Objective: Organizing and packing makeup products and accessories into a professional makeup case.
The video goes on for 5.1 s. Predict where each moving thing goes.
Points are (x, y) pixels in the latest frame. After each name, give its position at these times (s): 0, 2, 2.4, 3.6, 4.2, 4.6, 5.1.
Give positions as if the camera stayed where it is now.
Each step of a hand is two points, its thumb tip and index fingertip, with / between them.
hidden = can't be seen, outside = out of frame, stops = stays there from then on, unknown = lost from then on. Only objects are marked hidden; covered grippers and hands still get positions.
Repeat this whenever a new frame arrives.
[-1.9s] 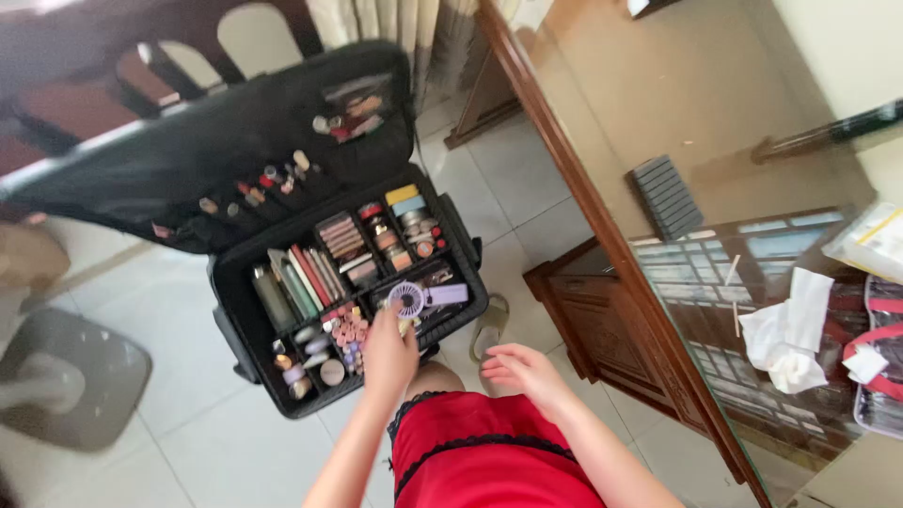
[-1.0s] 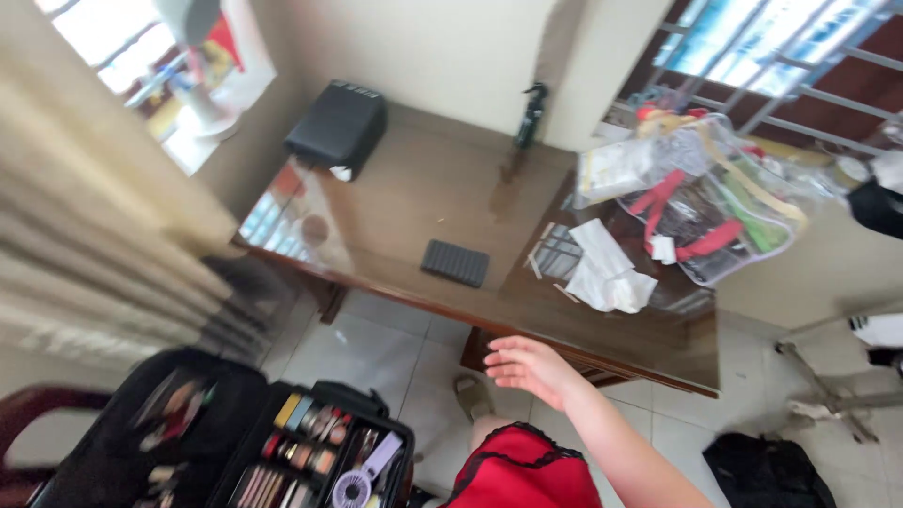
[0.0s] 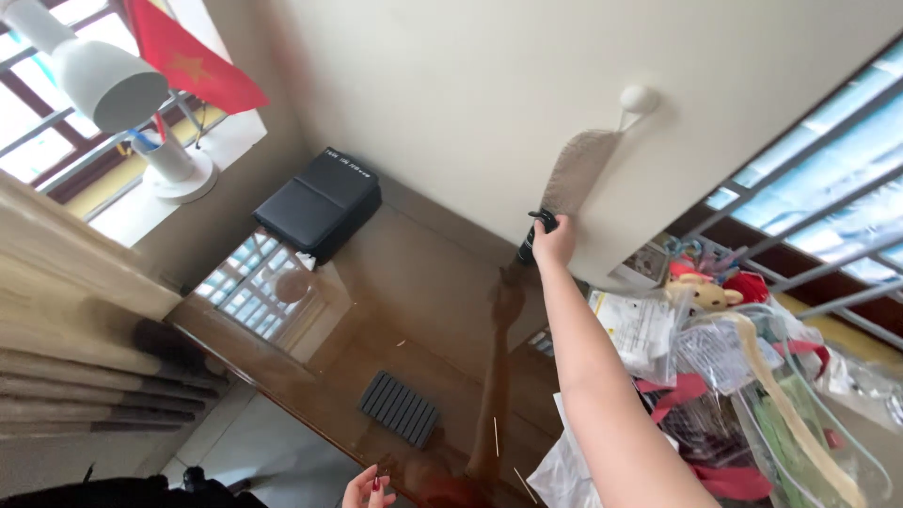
dark green spray bottle: (535, 237) hidden (229, 499) outside outside outside outside
black zip case with white lettering: (317, 206) (317, 206) (317, 206) (329, 205) (290, 433) outside outside
small crumpled white tissue: (306, 260) (305, 261) (375, 298) hidden (502, 383) stops
right hand: (540, 220)/(553, 218) (300, 287)/(303, 269) (375, 311)/(379, 307) (333, 231)/(344, 239) (351, 441)/(345, 431) outside outside

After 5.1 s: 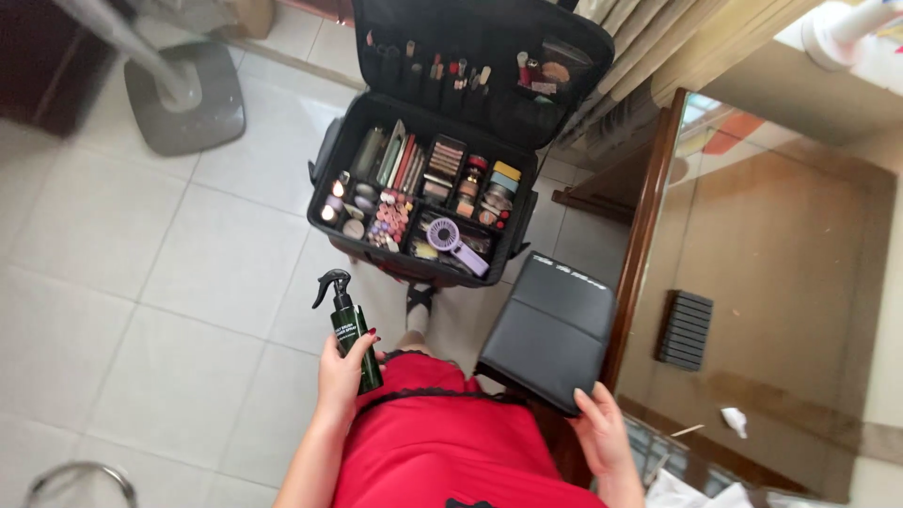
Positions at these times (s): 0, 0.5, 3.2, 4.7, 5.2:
dark green spray bottle: (350, 333) (394, 385) outside outside outside
black zip case with white lettering: (549, 333) (539, 381) outside stops
left hand: (370, 335)/(364, 333) (415, 376)/(405, 369) outside outside outside
right hand: (576, 393)/(575, 378) (566, 452)/(562, 439) outside outside outside

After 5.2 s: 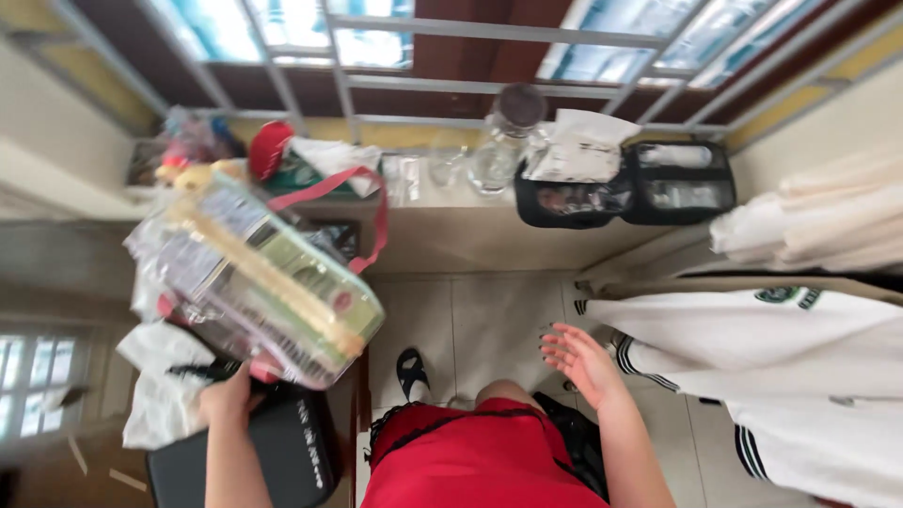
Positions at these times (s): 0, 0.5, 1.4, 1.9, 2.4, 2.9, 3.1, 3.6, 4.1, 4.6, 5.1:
dark green spray bottle: (222, 375) hidden hidden hidden hidden (241, 369) stops
black pouch with clear lid: (570, 195) (570, 195) (570, 225) (581, 252) (580, 273) (482, 418) outside outside outside outside outside
white printed wipes packet: (578, 147) (578, 147) (574, 146) (572, 158) (570, 165) (570, 165) (570, 165) hidden hidden hidden hidden
left hand: (272, 364)/(250, 394) (265, 329)/(225, 320) (586, 154)/(585, 154) (584, 177)/(587, 149) (569, 226)/(548, 226) (427, 453)/(421, 427) outside outside outside outside outside
right hand: (565, 336)/(555, 329) (587, 229)/(587, 234) (599, 262)/(599, 245) (618, 292)/(609, 272) (631, 287)/(612, 258) (487, 411)/(473, 325) outside/(383, 453) outside outside outside outside

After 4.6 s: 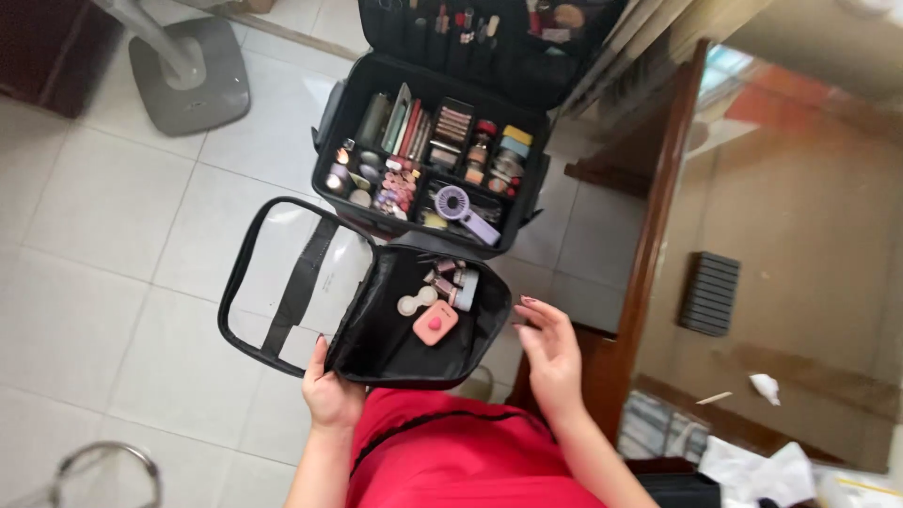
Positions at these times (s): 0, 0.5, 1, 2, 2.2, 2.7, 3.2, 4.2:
black pouch with clear lid: (402, 310) (309, 194) (304, 183) (494, 228) (510, 226) (353, 171) (311, 145) (369, 121)
purple handheld fan: (463, 210) (462, 201) (460, 219) (688, 377) (686, 381) (685, 388) (685, 388) hidden
clear-lid black pouch with yellow packets: (459, 214) (459, 214) (459, 214) (459, 214) (459, 214) (459, 214) (455, 210) (457, 196)
left hand: (322, 340)/(354, 321) (233, 211)/(263, 200) (225, 188)/(251, 178) (442, 207)/(453, 203) (465, 206)/(483, 204) (288, 179)/(309, 165) (250, 155)/(267, 148) (358, 174)/(336, 170)
right hand: (522, 329)/(529, 306) (461, 227)/(471, 214) (478, 235)/(477, 223) (659, 390)/(668, 405) (659, 395)/(671, 411) (557, 261)/(555, 255) (481, 218)/(498, 212) (453, 212)/(464, 215)

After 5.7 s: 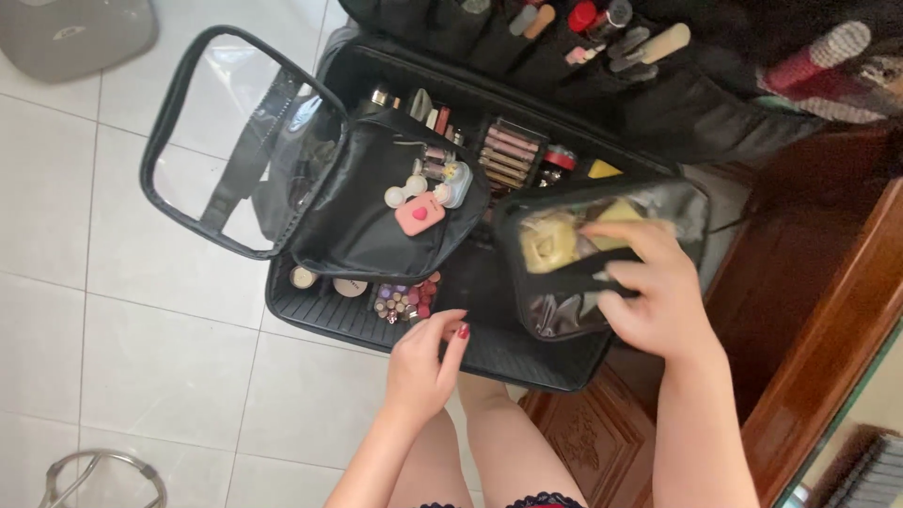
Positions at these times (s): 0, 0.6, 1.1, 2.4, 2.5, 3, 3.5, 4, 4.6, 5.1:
clear-lid black pouch with yellow packets: (600, 257) (569, 264) (570, 266) (577, 225) (576, 229) (579, 231) (566, 242) (553, 249) (535, 238) (548, 228)
light blue contact lens box: (454, 185) (454, 185) (454, 185) (454, 185) (454, 185) (454, 185) (454, 185) (454, 185) (454, 185) (476, 197)
left hand: (461, 331)/(467, 316) (489, 299)/(472, 295) (468, 287)/(486, 261) (536, 336)/(545, 342) (563, 327)/(563, 338) (544, 291)/(552, 284) (557, 313)/(551, 310) (538, 315)/(555, 295) (553, 310)/(574, 288) (478, 270)/(479, 274)
right hand: (595, 288)/(608, 295) (539, 273)/(530, 256) (504, 260)/(507, 255) (519, 184)/(522, 181) (523, 189)/(530, 177) (560, 313)/(554, 300) (582, 302)/(568, 300) (617, 294)/(618, 281) (556, 149)/(546, 148) (446, 181)/(446, 178)

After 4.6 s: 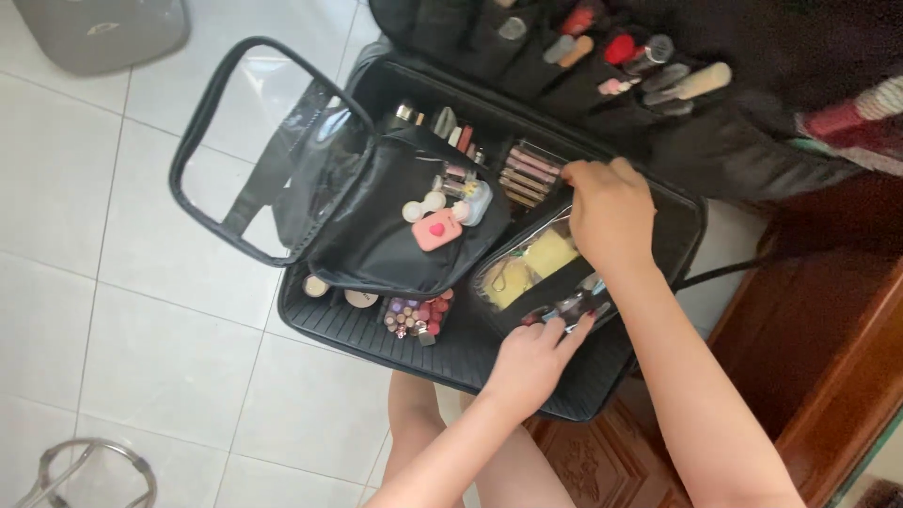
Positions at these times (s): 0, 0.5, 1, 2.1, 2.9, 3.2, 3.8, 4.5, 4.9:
clear-lid black pouch with yellow packets: (553, 268) (567, 259) (567, 259) (593, 259) (617, 261) (595, 253) (584, 260) stops
light blue contact lens box: (474, 202) (494, 218) (518, 238) (641, 330) (603, 290) (573, 277) (555, 260) (575, 270) (585, 266)
pink contact lens box: (436, 229) (436, 229) hidden (661, 372) (635, 331) (598, 320) (559, 294) hidden hidden
white and yellow twin lens case: (423, 206) (423, 206) hidden (654, 346) (611, 309) (578, 302) hidden hidden hidden
left hand: (564, 339)/(587, 318) (492, 294)/(492, 298) (447, 252)/(425, 213) (593, 343)/(607, 299) (499, 252)/(520, 239) (569, 269)/(546, 203) (558, 271)/(586, 240) (573, 278)/(598, 261) (574, 274)/(595, 254)
right hand: (578, 177)/(568, 176) (463, 201)/(464, 198) (536, 229)/(514, 208) (681, 345)/(672, 336) (638, 300)/(631, 300) (600, 288)/(597, 292) (583, 263)/(573, 253) (595, 273)/(579, 267) (628, 279)/(611, 262)

